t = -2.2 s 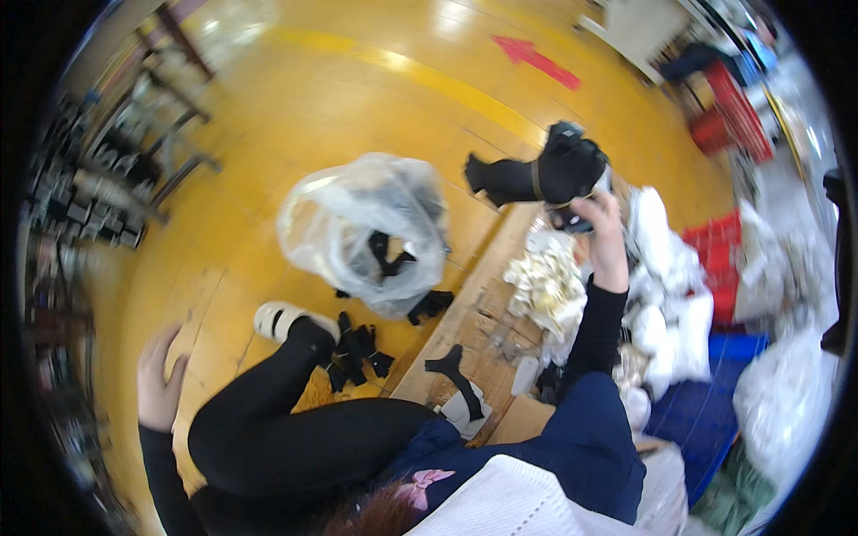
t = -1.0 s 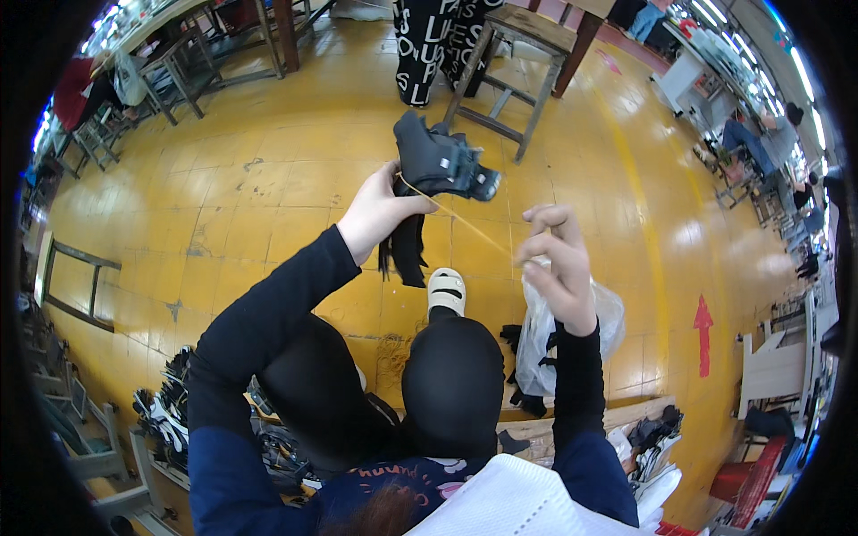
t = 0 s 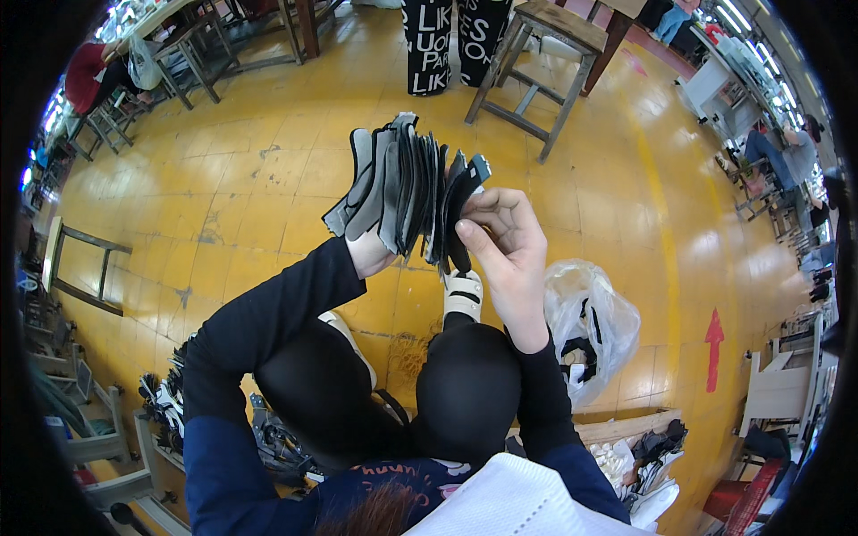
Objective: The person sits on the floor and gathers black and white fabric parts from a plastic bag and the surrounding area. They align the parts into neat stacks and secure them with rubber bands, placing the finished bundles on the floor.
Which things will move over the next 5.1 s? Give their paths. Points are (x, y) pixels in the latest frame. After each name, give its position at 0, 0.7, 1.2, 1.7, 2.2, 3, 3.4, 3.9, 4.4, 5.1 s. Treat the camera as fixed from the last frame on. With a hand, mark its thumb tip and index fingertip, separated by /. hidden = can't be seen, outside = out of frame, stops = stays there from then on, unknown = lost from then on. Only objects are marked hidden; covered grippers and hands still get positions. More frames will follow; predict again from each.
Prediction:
stack of black and gray fabric pieces: (406, 194) (419, 202) (426, 226) (433, 224) (431, 224) (433, 240) (442, 236) (450, 237) (456, 235) (463, 245)
left hand: (425, 184)/(444, 169) (439, 195)/(456, 178) (447, 237)/(462, 207) (453, 218)/(464, 195) (446, 206)/(460, 192) (444, 218)/(462, 198) (419, 177)/(457, 182) (433, 191)/(464, 187) (439, 192)/(463, 187) (459, 222)/(480, 195)
right hand: (462, 226)/(479, 199) (476, 228)/(506, 204) (465, 248)/(481, 223) (487, 237)/(489, 214) (490, 235)/(495, 218) (479, 244)/(487, 234) (492, 237)/(497, 228) (486, 238)/(500, 226) (491, 235)/(495, 231) (472, 244)/(487, 238)

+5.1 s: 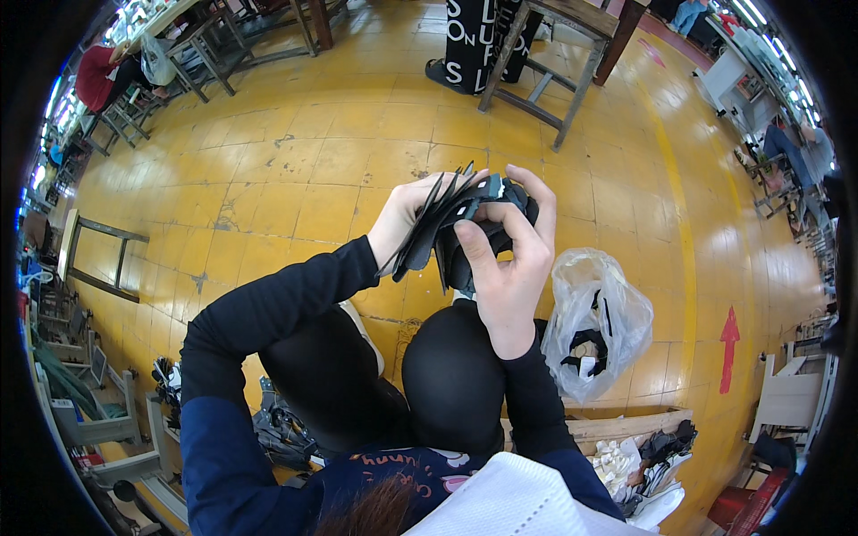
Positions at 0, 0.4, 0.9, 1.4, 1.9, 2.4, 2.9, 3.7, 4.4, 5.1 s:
stack of black and gray fabric pieces: (459, 225) (460, 224) (452, 230) (417, 182) (422, 197) (421, 193) (421, 178) (422, 175) (421, 176) (437, 196)
left hand: (457, 203)/(479, 176) (460, 215)/(480, 175) (455, 197)/(477, 186) (453, 221)/(464, 171) (427, 187)/(450, 172) (419, 173)/(449, 162) (426, 172)/(447, 164) (425, 191)/(439, 184) (427, 191)/(442, 181) (428, 217)/(451, 201)
right hand: (464, 222)/(481, 217) (479, 220)/(494, 209) (493, 214)/(492, 212) (491, 204)/(498, 183) (459, 225)/(494, 187) (472, 231)/(506, 191) (457, 226)/(468, 198) (479, 226)/(473, 208) (470, 223)/(475, 211) (476, 223)/(485, 209)

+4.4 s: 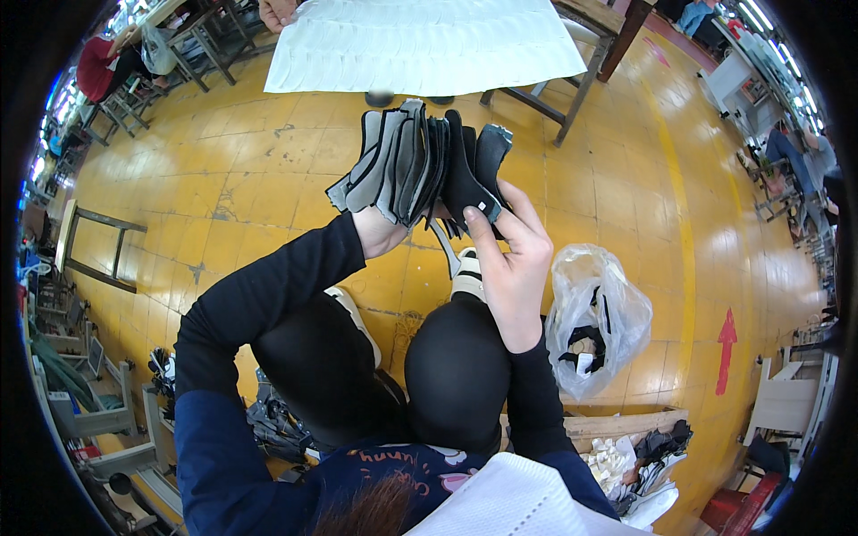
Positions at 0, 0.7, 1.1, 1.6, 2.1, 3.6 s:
stack of black and gray fabric pieces: (422, 166) (438, 187) (444, 194) (450, 202) (449, 205) (453, 225)
left hand: (428, 181)/(443, 172) (429, 209)/(452, 193) (424, 197)/(453, 187) (423, 181)/(458, 172) (422, 150)/(462, 158) (440, 256)/(450, 196)
right hand: (472, 215)/(477, 203) (478, 215)/(487, 201) (488, 214)/(493, 201) (483, 214)/(492, 199) (485, 214)/(497, 183) (436, 228)/(461, 201)

